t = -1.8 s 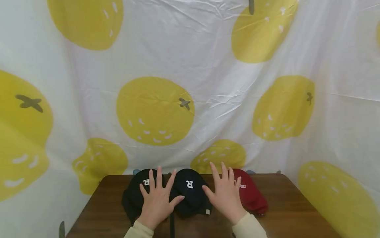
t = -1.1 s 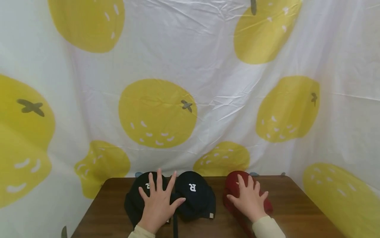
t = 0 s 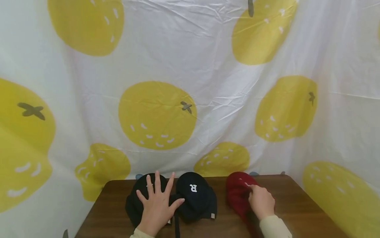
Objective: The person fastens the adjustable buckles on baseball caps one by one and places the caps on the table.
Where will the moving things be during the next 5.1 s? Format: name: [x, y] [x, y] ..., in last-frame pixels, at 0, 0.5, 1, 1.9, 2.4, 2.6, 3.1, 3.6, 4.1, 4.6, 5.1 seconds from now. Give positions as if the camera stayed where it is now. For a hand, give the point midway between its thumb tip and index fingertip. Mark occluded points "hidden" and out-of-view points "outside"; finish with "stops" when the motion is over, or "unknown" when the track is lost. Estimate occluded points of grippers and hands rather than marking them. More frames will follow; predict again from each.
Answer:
red baseball cap: [241, 194] [246, 186] [240, 176] [204, 197] [197, 203] [192, 205] [185, 213] [185, 215] [193, 214] [192, 209] [190, 206]
right hand: [250, 188] [255, 173] [247, 167] [215, 179] [205, 185] [202, 188] [198, 189] [199, 187] [202, 180] [199, 188] [195, 202]

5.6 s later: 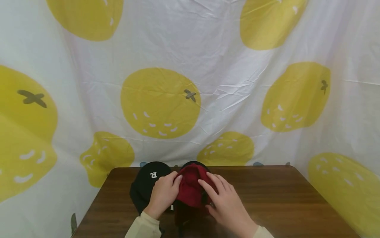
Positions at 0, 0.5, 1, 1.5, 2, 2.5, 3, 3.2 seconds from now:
red baseball cap: [192, 192] [194, 192] [195, 191] [194, 193] [193, 192] [193, 192] [201, 190] [194, 181]
left hand: [183, 176] [183, 177] [182, 177] [181, 177] [181, 176] [180, 172] [196, 183] [210, 198]
right hand: [205, 189] [215, 186] [213, 184] [212, 180] [217, 179] [216, 179] [217, 175] [217, 172]

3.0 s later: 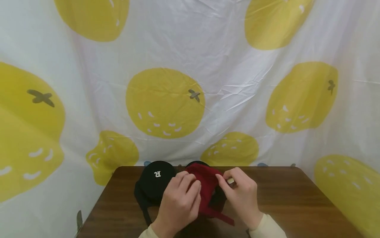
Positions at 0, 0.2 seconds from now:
red baseball cap: [205, 190] [198, 181]
left hand: [200, 183] [214, 198]

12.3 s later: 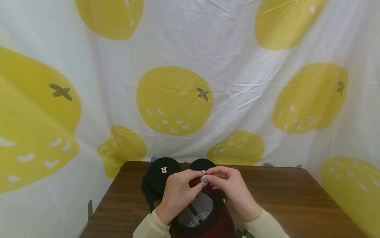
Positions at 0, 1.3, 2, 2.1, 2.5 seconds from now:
red baseball cap: [202, 213] [203, 212] [199, 203] [198, 201] [197, 198]
left hand: [207, 176] [206, 172] [206, 161] stops
right hand: [208, 170] [210, 167] [209, 158] stops

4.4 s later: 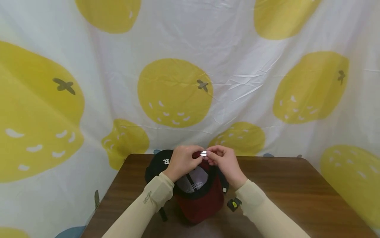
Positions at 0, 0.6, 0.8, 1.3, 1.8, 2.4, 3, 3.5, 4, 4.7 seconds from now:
red baseball cap: [198, 187] [198, 189] [198, 189] [198, 190] [198, 191] [197, 192] [197, 194] stops

